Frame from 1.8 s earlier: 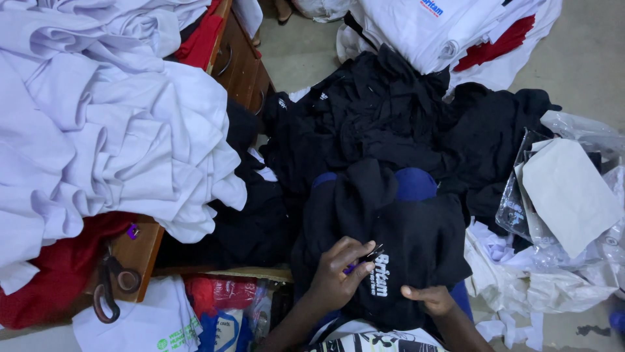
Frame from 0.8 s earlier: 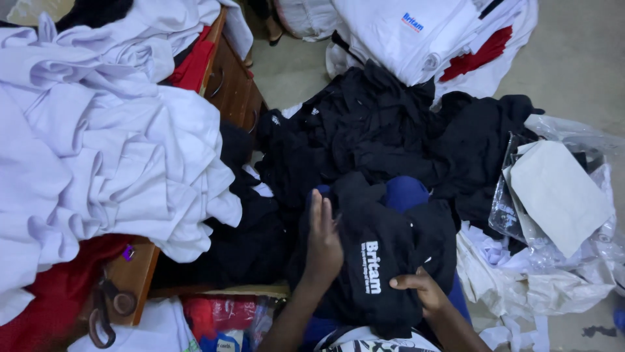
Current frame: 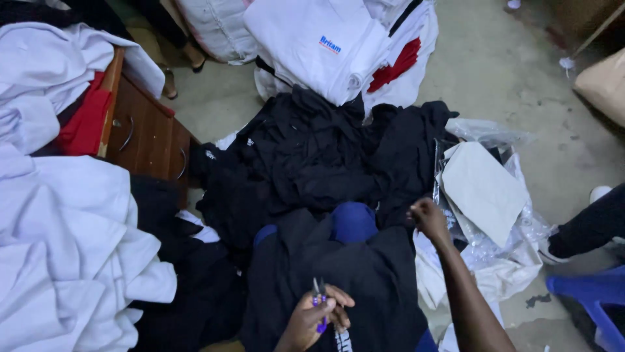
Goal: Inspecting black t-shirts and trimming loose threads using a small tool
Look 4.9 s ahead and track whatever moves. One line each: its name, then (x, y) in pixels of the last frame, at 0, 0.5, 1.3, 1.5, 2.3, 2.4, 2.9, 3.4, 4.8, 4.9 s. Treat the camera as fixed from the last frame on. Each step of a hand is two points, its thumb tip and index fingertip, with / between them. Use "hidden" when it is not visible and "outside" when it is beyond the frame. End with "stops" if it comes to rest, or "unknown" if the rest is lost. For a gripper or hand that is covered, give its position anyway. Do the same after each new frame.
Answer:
purple thread snips: (319, 305) (340, 289) (316, 278) (341, 307) (340, 310) (340, 310) (339, 312) (335, 327) (327, 322) (319, 315)
black t-shirt with white logo: hidden (349, 188) (354, 216) (357, 222) (363, 266) (358, 270) (345, 280) (344, 281) (346, 278) (343, 274)
left hand: (336, 304)/(348, 305) (350, 289)/(356, 292) (324, 268)/(330, 252) (351, 298)/(362, 281) (263, 298)/(266, 286) (271, 298)/(272, 286) (351, 322)/(354, 298) (345, 330)/(348, 316) (340, 315)/(335, 296) (333, 315)/(323, 292)
right hand: (412, 209)/(414, 209) (363, 191)/(360, 190) (388, 178)/(402, 199) (401, 178)/(408, 212) (391, 265)/(394, 276) (390, 268)/(399, 271) (370, 298)/(368, 279) (376, 324)/(369, 304) (368, 311)/(364, 312) (386, 300)/(383, 299)

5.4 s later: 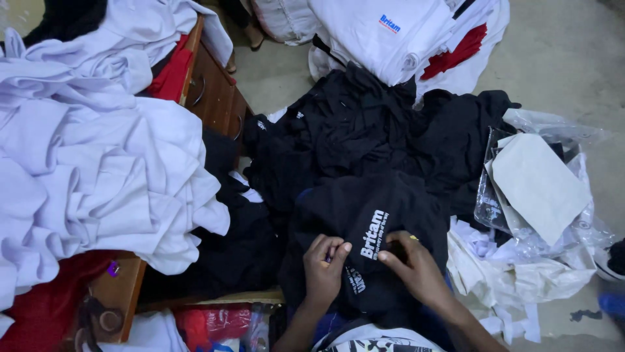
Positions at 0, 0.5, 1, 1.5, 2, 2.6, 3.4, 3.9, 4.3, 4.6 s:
purple thread snips: (332, 254) (327, 267) (345, 262) (349, 260) (350, 259) (349, 261) (348, 258) (341, 251) stops
left hand: (350, 249)/(346, 249) (349, 267)/(333, 238) (357, 266)/(356, 248) (358, 265)/(358, 247) (360, 264)/(361, 246) (357, 264)/(358, 246) (356, 266)/(371, 251) stops
right hand: (386, 253)/(390, 248) (368, 231)/(375, 250) (375, 234)/(377, 252) (377, 231)/(373, 249) (374, 233)/(371, 249) (373, 234)/(373, 252) stops

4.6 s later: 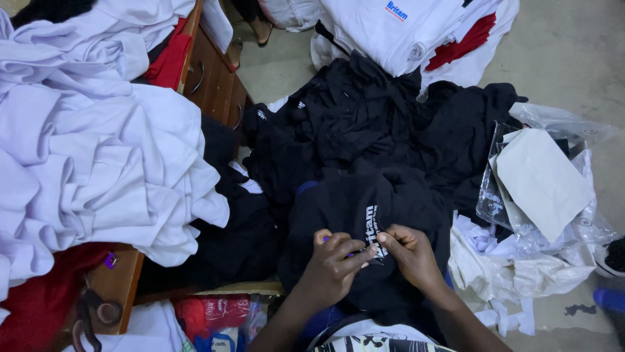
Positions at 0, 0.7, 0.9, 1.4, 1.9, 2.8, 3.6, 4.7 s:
purple thread snips: (346, 250) (346, 251) (346, 250) (346, 242) (344, 246) (360, 264) stops

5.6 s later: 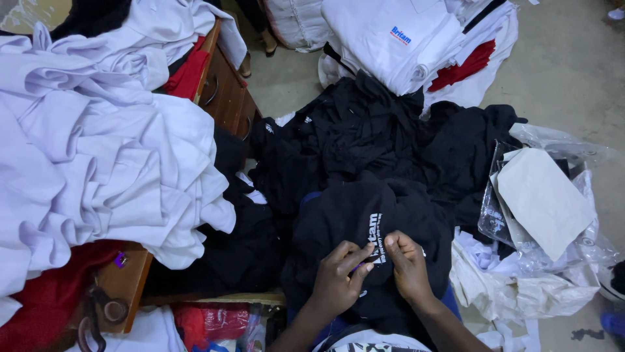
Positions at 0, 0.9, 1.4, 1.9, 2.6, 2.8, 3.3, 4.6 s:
purple thread snips: (361, 265) (376, 266) (370, 263) (369, 261) stops
left hand: (370, 266)/(372, 247) (381, 276)/(388, 257) (374, 266)/(379, 247) (373, 266)/(378, 248) (374, 265)/(379, 246) (373, 265)/(379, 247) (371, 262)/(376, 247) (371, 260)/(376, 243)

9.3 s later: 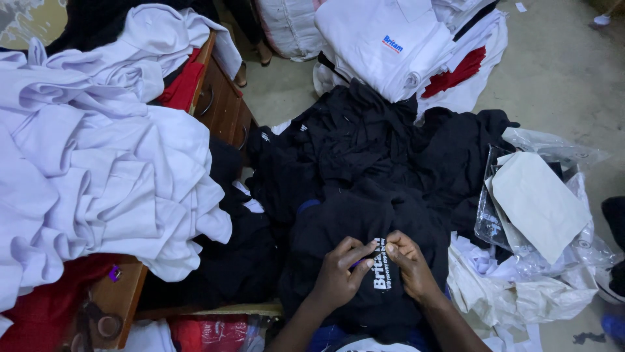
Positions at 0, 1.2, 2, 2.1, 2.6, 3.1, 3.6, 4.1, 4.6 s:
purple thread snips: (362, 260) (363, 258) (361, 322) (355, 298) (353, 277) (355, 265) (354, 263) (354, 262) (358, 266)
left hand: (370, 262)/(374, 245) (369, 259)/(373, 246) (378, 334)/(396, 337) (370, 303)/(385, 297) (367, 271)/(377, 267) (368, 272)/(370, 251) stops
right hand: (388, 248)/(385, 251) (386, 249)/(383, 252) (397, 237)/(390, 239) (396, 237)/(390, 239) (388, 244)/(382, 249) (384, 246)/(382, 251) (383, 248)/(389, 256) (383, 247)/(389, 256) (381, 246)/(383, 254)

